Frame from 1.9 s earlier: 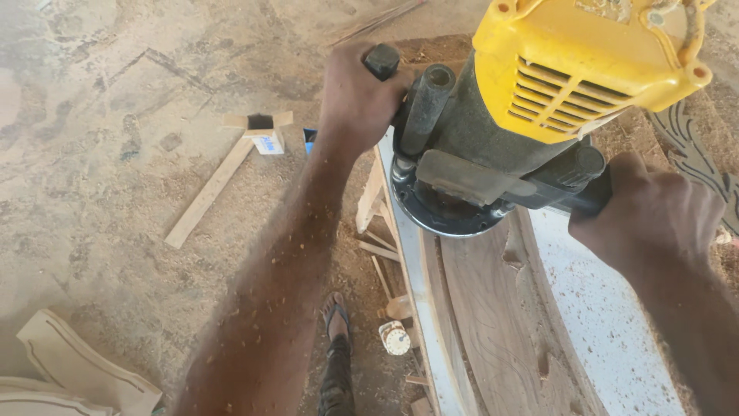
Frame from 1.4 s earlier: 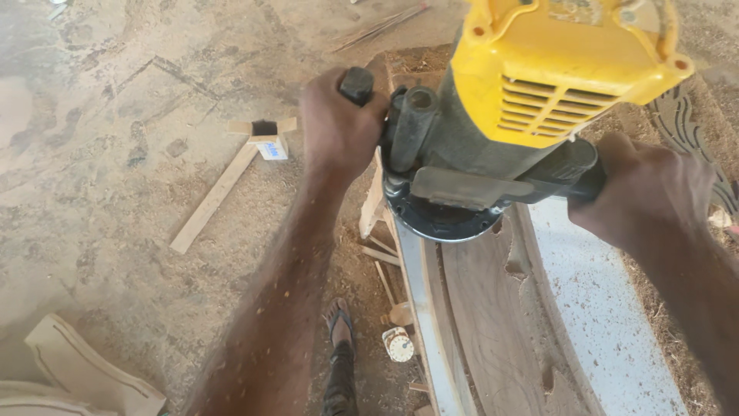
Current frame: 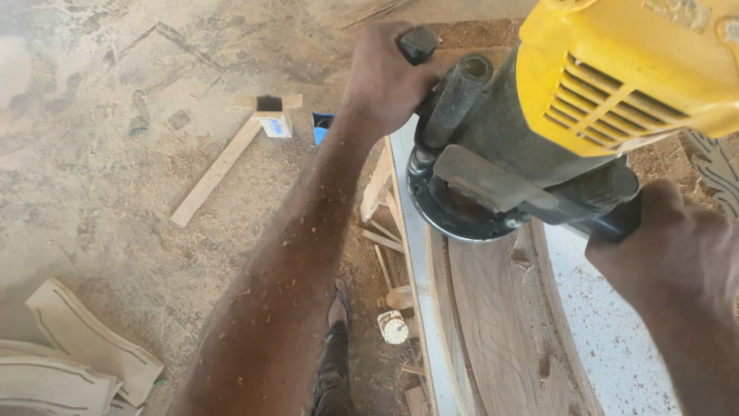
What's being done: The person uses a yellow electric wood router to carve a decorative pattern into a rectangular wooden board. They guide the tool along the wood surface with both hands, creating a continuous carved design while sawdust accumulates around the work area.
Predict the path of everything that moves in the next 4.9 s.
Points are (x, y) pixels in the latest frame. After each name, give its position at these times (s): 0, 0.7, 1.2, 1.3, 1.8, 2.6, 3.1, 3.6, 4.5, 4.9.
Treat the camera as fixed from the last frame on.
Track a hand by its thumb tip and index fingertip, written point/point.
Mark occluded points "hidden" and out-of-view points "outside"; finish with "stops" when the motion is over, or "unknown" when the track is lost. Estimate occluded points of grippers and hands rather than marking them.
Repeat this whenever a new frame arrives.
yellow and black electric wood router: (545, 129) (513, 120) (466, 119) (458, 120) (446, 115) (487, 112) (519, 119) (498, 132) (453, 138) (464, 134)
left hand: (436, 67)/(415, 68) (385, 78)/(376, 88) (340, 94)/(334, 108) (331, 97)/(327, 110) (329, 90)/(320, 104) (388, 67)/(379, 71) (421, 64)/(409, 68) (372, 88)/(365, 101) (326, 112)/(320, 127) (348, 95)/(336, 110)
right hand: (605, 203)/(645, 229) (594, 178)/(621, 164) (561, 152)/(574, 147) (556, 152)/(567, 144) (541, 163)/(557, 144) (562, 185)/(591, 181) (585, 181)/(611, 205) (577, 179)/(595, 169) (550, 160)/(564, 147) (552, 165)/(570, 163)

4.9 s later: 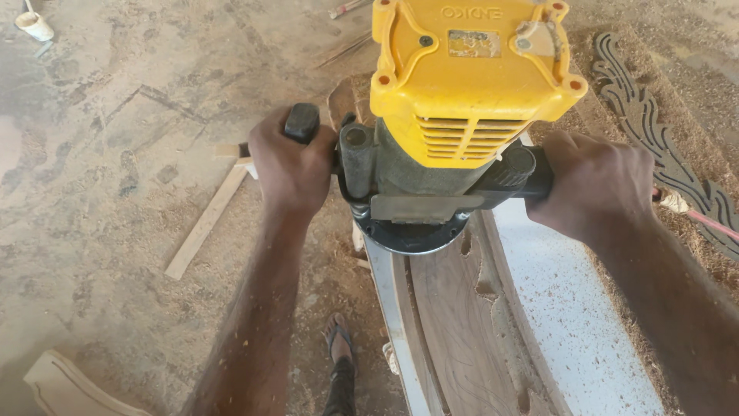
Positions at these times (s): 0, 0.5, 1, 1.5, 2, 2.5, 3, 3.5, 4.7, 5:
yellow and black electric wood router: (441, 150) (461, 141) (476, 137) (490, 122) (509, 84) (511, 76) (493, 114) (501, 116) (479, 50) (483, 48)
left hand: (323, 129)/(314, 144) (350, 110)/(342, 118) (371, 102)/(357, 108) (387, 86)/(376, 92) (388, 56)/(377, 65) (398, 49)/(388, 59) (393, 85)/(381, 94) (394, 81)/(382, 87) (397, 11)/(380, 24) (388, 10)/(377, 20)
right hand: (533, 168)/(550, 165) (552, 182)/(571, 182) (559, 189)/(589, 196) (569, 174)/(601, 185) (592, 148)/(614, 154) (584, 149)/(605, 141) (569, 171)/(596, 175) (576, 165)/(599, 173) (551, 105)/(581, 109) (544, 98)/(572, 96)

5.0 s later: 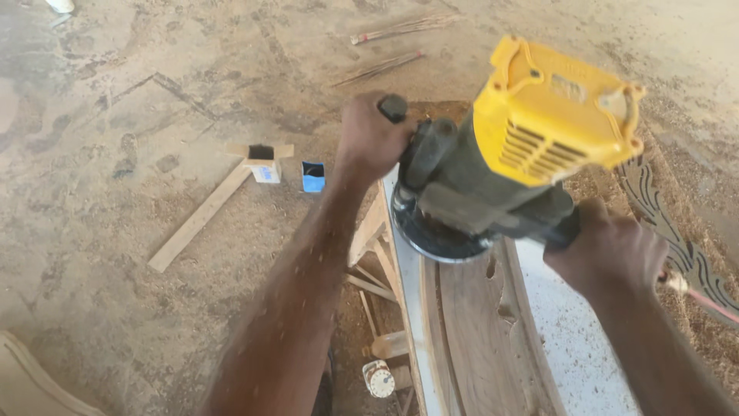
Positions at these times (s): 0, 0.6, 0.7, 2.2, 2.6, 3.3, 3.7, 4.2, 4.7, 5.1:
yellow and black electric wood router: (499, 169) (489, 121) (492, 109) (510, 126) (509, 150) (515, 146) (518, 171) (512, 183) (506, 190) (509, 189)
left hand: (410, 119)/(398, 125) (387, 71)/(377, 73) (389, 53)/(375, 60) (423, 92)/(412, 97) (422, 108)/(411, 113) (425, 93)/(413, 95) (419, 126)/(409, 129) (399, 151)/(394, 162) (398, 170)/(398, 179) (404, 164)/(400, 176)
right hand: (551, 223)/(578, 225) (551, 189)/(577, 191) (549, 174)/(574, 177) (559, 192)/(578, 186) (570, 204)/(589, 207) (572, 205)/(593, 207) (579, 221)/(591, 202) (582, 199)/(591, 201) (583, 204)/(596, 215) (582, 202)/(593, 206)

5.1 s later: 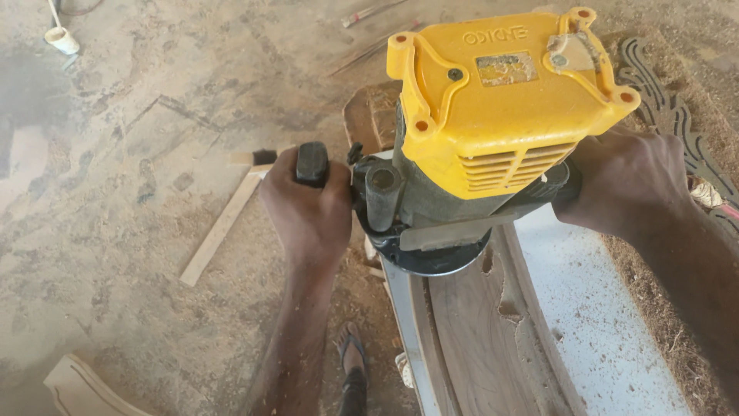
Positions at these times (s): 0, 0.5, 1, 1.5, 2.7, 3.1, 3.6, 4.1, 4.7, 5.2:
yellow and black electric wood router: (471, 173) (474, 168) (479, 164) (483, 162) (477, 161) (480, 161) (481, 161) (476, 145) (475, 119) (483, 107)
left hand: (330, 167)/(328, 181) (338, 155)/(333, 170) (350, 142)/(343, 154) (360, 134)/(355, 139) (356, 126)/(338, 138) (347, 133)/(337, 141) (346, 137)/(337, 144) (353, 125)/(350, 141) (374, 102)/(364, 106) (388, 84)/(381, 83)
right hand: (574, 173)/(588, 175) (579, 167)/(582, 165) (579, 177)/(594, 181) (583, 198)/(600, 193) (574, 209)/(593, 198) (577, 205)/(599, 195) (579, 195)/(599, 186) (573, 181)/(589, 167) (571, 170)/(589, 146) (582, 171)/(598, 152)

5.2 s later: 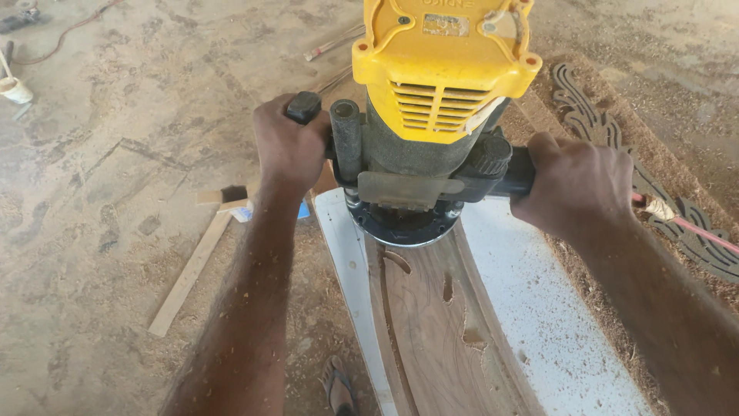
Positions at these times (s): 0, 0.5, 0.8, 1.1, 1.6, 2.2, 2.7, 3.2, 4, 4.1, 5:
yellow and black electric wood router: (423, 134) (434, 127) (446, 128) (449, 133) (455, 121) (423, 137) (392, 177) (398, 201) (418, 218) (425, 217) (427, 221)
left hand: (325, 116)/(319, 115) (336, 101)/(328, 109) (352, 94)/(341, 103) (354, 96)/(343, 106) (351, 99)/(340, 105) (318, 121)/(306, 132) (289, 142)/(271, 172) (266, 185)/(262, 197) (299, 180)/(287, 186) (303, 179)/(295, 184) (276, 207)/(271, 216)
right hand: (526, 189)/(538, 170) (532, 189)/(547, 173) (538, 192)/(559, 184) (535, 199)/(562, 189) (538, 185)/(561, 176) (515, 184)/(529, 173) (493, 199)/(498, 179) (496, 210)/(500, 188) (526, 240)/(540, 237) (528, 241)/(549, 247) (520, 233)/(529, 214)

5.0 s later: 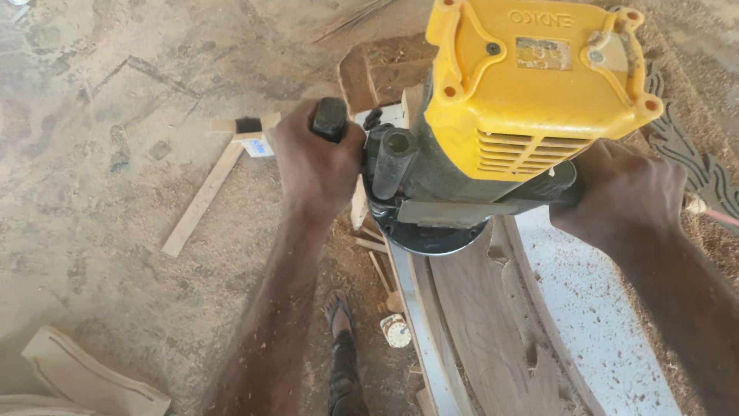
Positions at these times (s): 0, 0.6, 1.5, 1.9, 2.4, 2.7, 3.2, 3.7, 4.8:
yellow and black electric wood router: (483, 157) (464, 176) (474, 167) (485, 177) (490, 191) (491, 201) (485, 203) (490, 201) (477, 186)
left hand: (347, 129)/(341, 137) (321, 156)/(316, 170) (339, 140)/(331, 155) (353, 135)/(343, 144) (355, 139)/(346, 146) (339, 154)/(333, 156) (307, 168)/(292, 188) (304, 174)/(293, 191) (297, 185)/(289, 204)
right hand: (561, 179)/(573, 162) (540, 164)/(563, 168) (558, 176)/(571, 175) (567, 206)/(596, 219) (578, 227)/(608, 241) (589, 220)/(606, 226) (582, 216)/(607, 206) (581, 208)/(612, 192) (548, 175)/(551, 122)

